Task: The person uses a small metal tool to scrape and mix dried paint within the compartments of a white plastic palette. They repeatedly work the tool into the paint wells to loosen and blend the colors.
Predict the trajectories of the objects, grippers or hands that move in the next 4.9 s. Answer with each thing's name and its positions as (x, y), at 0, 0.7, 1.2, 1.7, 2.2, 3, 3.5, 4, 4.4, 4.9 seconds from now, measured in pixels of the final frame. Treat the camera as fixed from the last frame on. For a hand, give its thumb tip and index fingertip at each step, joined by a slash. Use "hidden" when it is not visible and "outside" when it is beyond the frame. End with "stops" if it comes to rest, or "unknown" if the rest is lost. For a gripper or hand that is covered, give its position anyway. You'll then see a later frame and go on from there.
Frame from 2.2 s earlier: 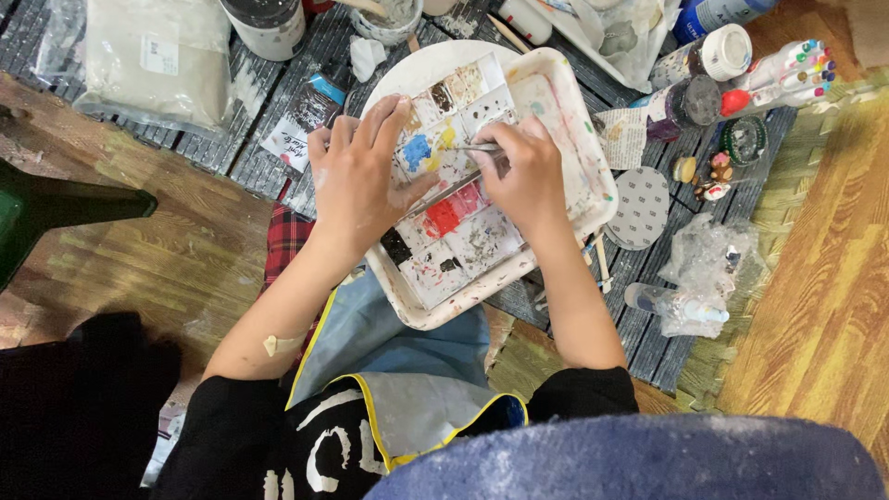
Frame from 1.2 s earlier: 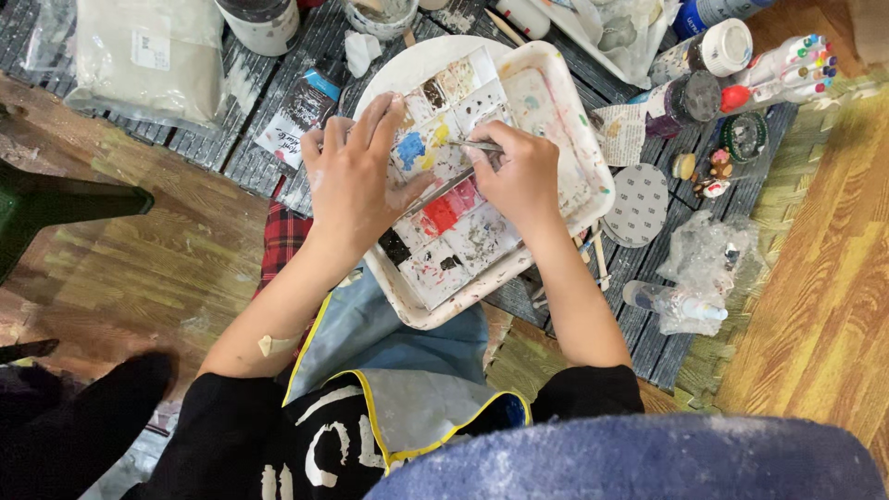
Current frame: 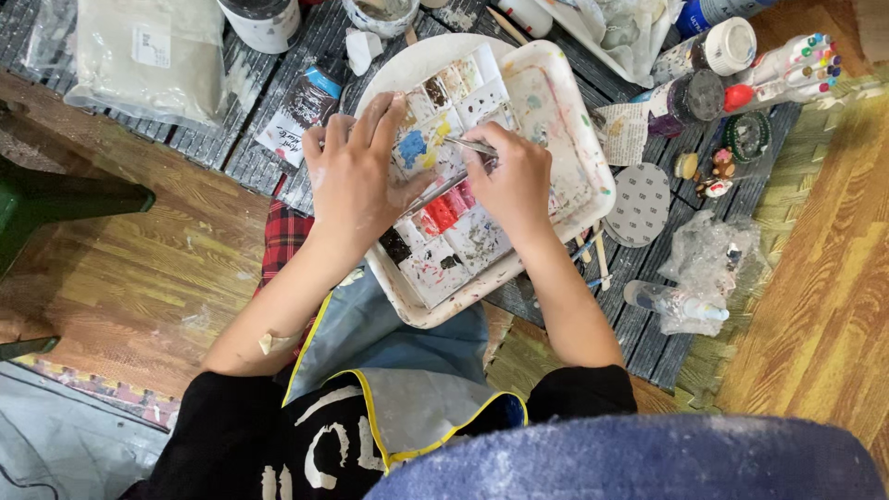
small metal tool: (471, 144) (485, 134) (471, 131) (478, 138) (471, 139) (460, 131) (472, 134) (461, 125) (486, 132) (459, 141)
right hand: (468, 149)/(469, 138) (469, 137)/(480, 123) (459, 128)/(470, 123) (467, 139)/(479, 113) (462, 136)/(473, 136) (454, 129)/(462, 124) (466, 129)/(474, 125) (465, 126)/(465, 126) (473, 127)/(475, 120) (449, 134)/(453, 134)

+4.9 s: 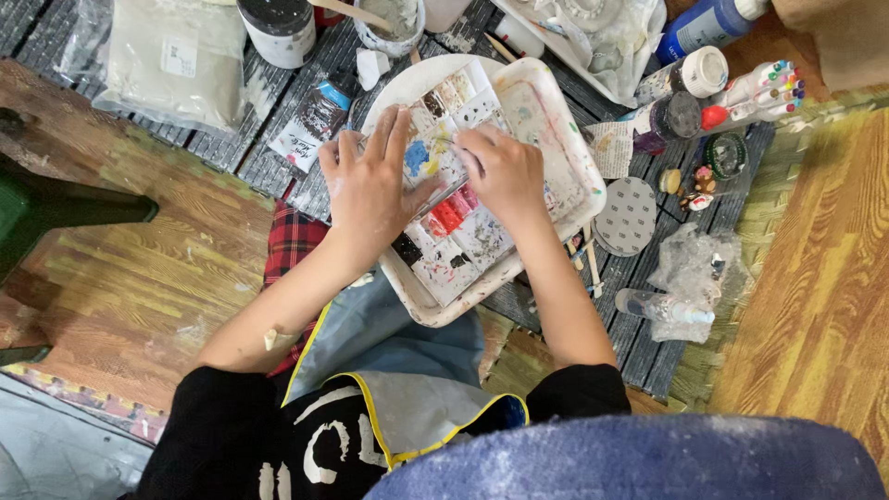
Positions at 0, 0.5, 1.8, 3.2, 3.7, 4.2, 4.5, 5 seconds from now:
small metal tool: (465, 151) (481, 151) (482, 154) (476, 144) (479, 139) (479, 145) (500, 158) (484, 156)
right hand: (456, 145)/(460, 145) (473, 148)/(477, 143) (471, 150)/(477, 147) (462, 139)/(465, 134) (466, 135)/(470, 128) (460, 139)/(461, 135) (489, 158)/(488, 150) (473, 146)/(480, 146)

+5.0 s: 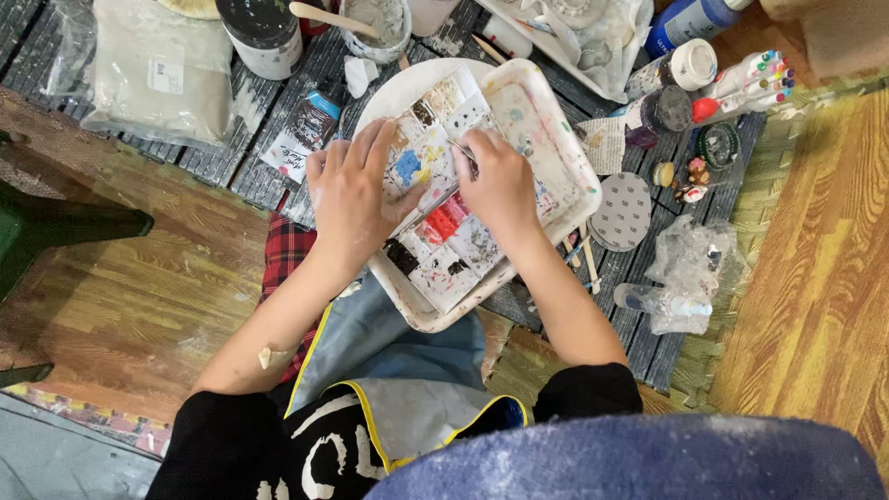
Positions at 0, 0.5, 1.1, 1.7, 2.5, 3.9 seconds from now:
small metal tool: (468, 157) (486, 166) (486, 172) (486, 165) (481, 163) (451, 181)
left hand: (420, 188)/(387, 123) (422, 187)/(381, 125) (421, 187)/(386, 123) (421, 181)/(398, 106) stops
right hand: (457, 147)/(464, 147) (475, 161)/(481, 155) (475, 169)/(474, 159) (472, 170)/(476, 159) (467, 168)/(468, 160) (442, 183)/(445, 178)

